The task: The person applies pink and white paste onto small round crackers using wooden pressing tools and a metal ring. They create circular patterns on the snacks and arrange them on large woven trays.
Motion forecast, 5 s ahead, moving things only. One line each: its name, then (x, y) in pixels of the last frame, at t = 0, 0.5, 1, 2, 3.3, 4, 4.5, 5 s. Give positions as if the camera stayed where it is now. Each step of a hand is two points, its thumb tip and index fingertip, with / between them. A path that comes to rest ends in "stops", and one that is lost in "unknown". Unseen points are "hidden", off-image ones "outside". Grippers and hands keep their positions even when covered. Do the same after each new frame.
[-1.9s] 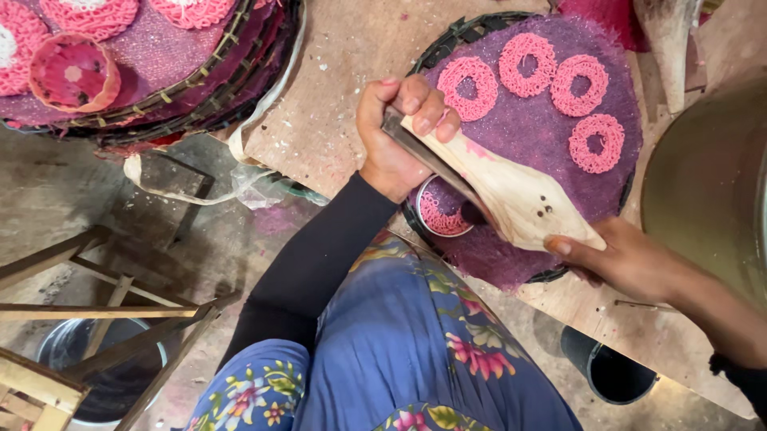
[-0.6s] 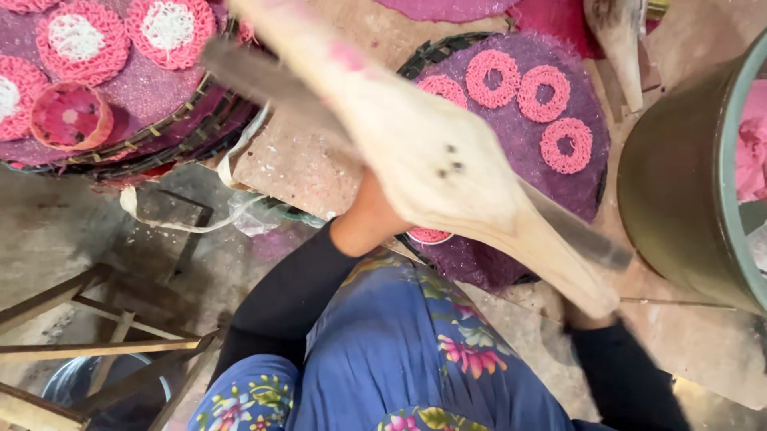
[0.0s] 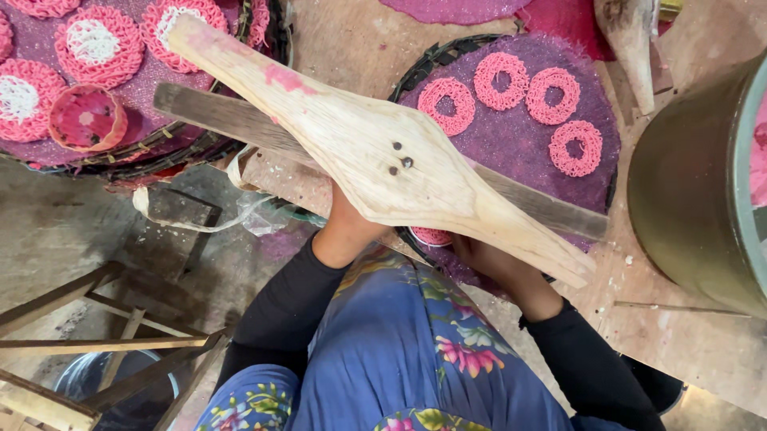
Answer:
pale wooden press plunger: (386, 162) (390, 152) (385, 152) (434, 239) (762, 215) (542, 113) (477, 102) (561, 87)
press barrel with dark wooden handle: (378, 168) (383, 161) (380, 162) (454, 203) (485, 328) (501, 291) (454, 253) (534, 238)
metal ring: (434, 224) (432, 223) (435, 222) (481, 264) stops
left hand: (424, 198)/(401, 144) (423, 191)/(404, 145) (418, 188)/(401, 149) (461, 196)/(450, 172) (518, 337)/(548, 245) (499, 238)/(534, 207) (449, 208)/(454, 169) (551, 196)/(570, 161)
right hand: (452, 225)/(451, 207) (453, 222)/(448, 201) (452, 221)/(450, 190) (597, 279)/(632, 221) (728, 175)/(738, 157) outside outside outside

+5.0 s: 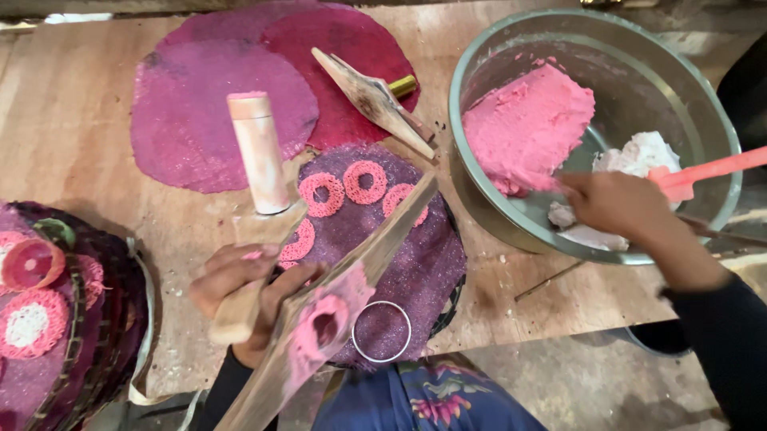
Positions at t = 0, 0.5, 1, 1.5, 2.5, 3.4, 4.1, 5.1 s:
pale wooden press plunger: (268, 221) (273, 226) (112, 264) (88, 299) (122, 258) (432, 272) (381, 323) (441, 248)
press barrel with dark wooden handle: (321, 326) (355, 285) (226, 283) (199, 300) (150, 327) (281, 329) (349, 346) (387, 259)
wooden-handled paste knife: (587, 194) (477, 276) (380, 342) (339, 335) (541, 197) (432, 203) stops
woven tray with purple mat and pink rings: (357, 255) (357, 255) (357, 255) (357, 255) (357, 255) (357, 255) (357, 255) (369, 243)
left hand: (323, 284)/(306, 262) (339, 257)/(320, 254) (194, 240)/(134, 257) (168, 263)/(146, 265) (117, 285)/(123, 271) (309, 330)/(288, 306) (364, 367)/(356, 340) (245, 268)/(237, 276)
right hand: (569, 190)/(560, 176) (486, 272)/(467, 246) (431, 316)/(407, 279) (383, 328)/(366, 310) (557, 221)/(548, 212) (440, 297)/(422, 221) (382, 403)/(388, 296) (441, 326)/(408, 292)

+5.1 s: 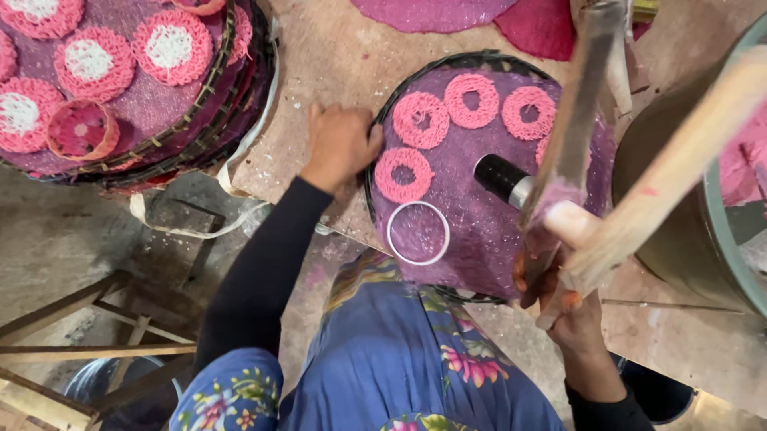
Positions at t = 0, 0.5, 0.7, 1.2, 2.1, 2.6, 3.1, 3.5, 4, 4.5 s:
pale wooden press plunger: (629, 227) (526, 169) (481, 182) (449, 201) (423, 199) (502, 183) (393, 167) (357, 136) (351, 118) (545, 134)
press barrel with dark wooden handle: (549, 204) (448, 207) (435, 216) (410, 217) (384, 204) (443, 205) (372, 173) (345, 147) (338, 130) (483, 157)
metal ring: (418, 232) (418, 232) (418, 232) (418, 232) (418, 232) (418, 232) (412, 228) (453, 205) (475, 147) (472, 153)
left hand: (378, 128)/(364, 132) (293, 32)/(410, 6) (270, 66)/(374, 60) (278, 97)/(318, 135) (260, 106)/(293, 132) (391, 222)/(426, 155) (413, 191)/(396, 137) (390, 169)/(372, 127) (390, 144)/(370, 106) (493, 186)/(508, 117)
right hand: (581, 303)/(537, 248) (567, 252)/(508, 229) (548, 229)/(501, 239) (503, 244)/(504, 241) (463, 241)/(477, 240) (538, 231)/(525, 250) (408, 257)/(418, 209) (446, 219)/(484, 153) (457, 175)/(482, 140) (567, 231)/(548, 203)

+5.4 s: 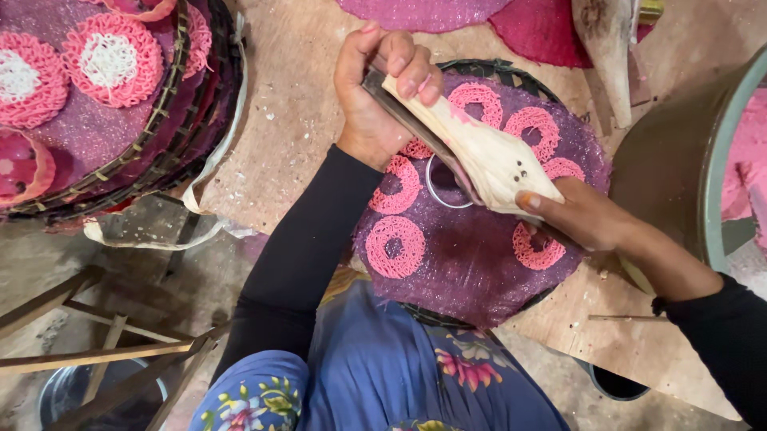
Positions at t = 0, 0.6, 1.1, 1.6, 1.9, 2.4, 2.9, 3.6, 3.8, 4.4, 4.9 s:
pale wooden press plunger: (494, 162) (508, 163) (474, 164) (514, 152) (539, 141) (585, 127) (504, 237) outside outside (491, 152) (441, 153)
press barrel with dark wooden handle: (455, 174) (467, 169) (424, 155) (474, 148) (498, 130) (536, 126) (470, 204) (458, 276) (521, 334) (472, 286) (455, 270)
left hand: (368, 25)/(388, 75) (386, 55)/(399, 90) (339, 37)/(358, 74) (472, 136)/(469, 119) (474, 150)/(470, 150) (451, 149)/(459, 138) (558, 263)/(563, 238) (442, 307)/(469, 273) (524, 377)/(574, 340) (434, 232)/(447, 215) (401, 225)/(419, 222)
right hand: (524, 198)/(533, 228) (541, 201)/(577, 229) (503, 202)/(526, 208) (534, 203)/(536, 193) (549, 195)/(550, 188) (584, 195)/(578, 209) (603, 221)/(644, 156) (669, 347)/(721, 316) (587, 279)/(632, 248) outside outside

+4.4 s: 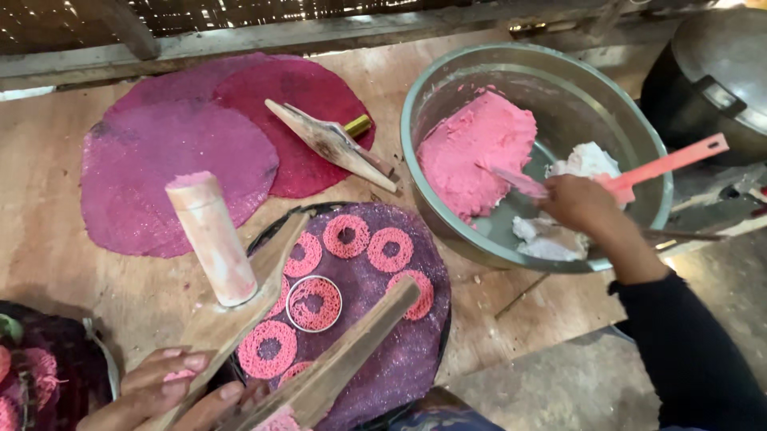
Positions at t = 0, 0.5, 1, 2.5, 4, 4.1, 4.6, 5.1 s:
pale wooden press plunger: (234, 305) (225, 320) (233, 288) (112, 297) (428, 291) (427, 282) (356, 362) (353, 234)
press barrel with dark wooden handle: (294, 407) (303, 393) (284, 391) (225, 306) (195, 303) (272, 330) (330, 397) (321, 285)
wooden-handled paste knife: (545, 194) (525, 119) (526, 183) (365, 319) (519, 193) stops
left hand: (238, 391)/(219, 380) (234, 395)/(234, 388) (293, 376)/(242, 341) (191, 276)/(174, 275) (251, 297)/(248, 286) (300, 330)/(286, 318) (354, 413)/(338, 380) (198, 296)/(230, 226)
right hand: (538, 200)/(545, 187) (495, 123)/(498, 124) (490, 191)/(483, 182) (363, 335)/(357, 316) (420, 316)/(413, 265) (434, 317)/(412, 253) outside/(342, 339) (397, 305)/(369, 302)

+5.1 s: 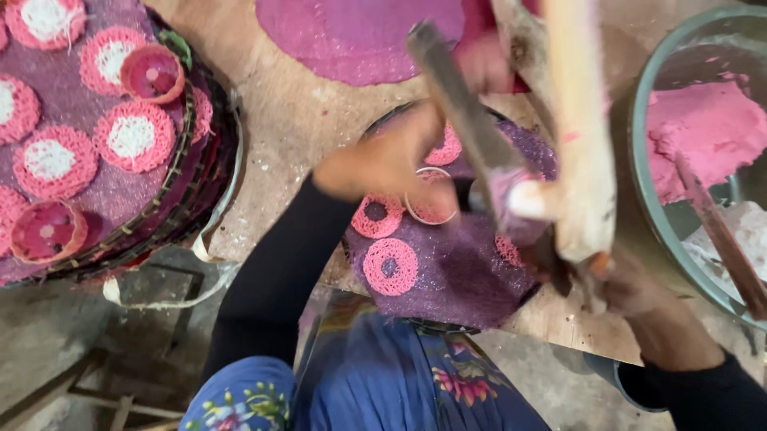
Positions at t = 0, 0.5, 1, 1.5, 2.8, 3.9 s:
pale wooden press plunger: (579, 168) (505, 153) (472, 161) (516, 164) (422, 142) (343, 156)
press barrel with dark wooden handle: (503, 198) (461, 168) (438, 176) (471, 183) (366, 170) (324, 198)
metal ring: (431, 196) (431, 196) (431, 196) (431, 196) (431, 196) (465, 231)
left hand: (438, 138)/(475, 86) (368, 12)/(437, 18) (351, 37)/(390, 32) (444, 166)/(441, 156) (434, 192)/(429, 157) (388, 198)/(370, 162)
right hand: (603, 265)/(529, 241) (545, 201)/(512, 213) (512, 204)/(505, 228) (548, 217)/(515, 220) (491, 205)/(479, 184) (460, 268)/(475, 193)

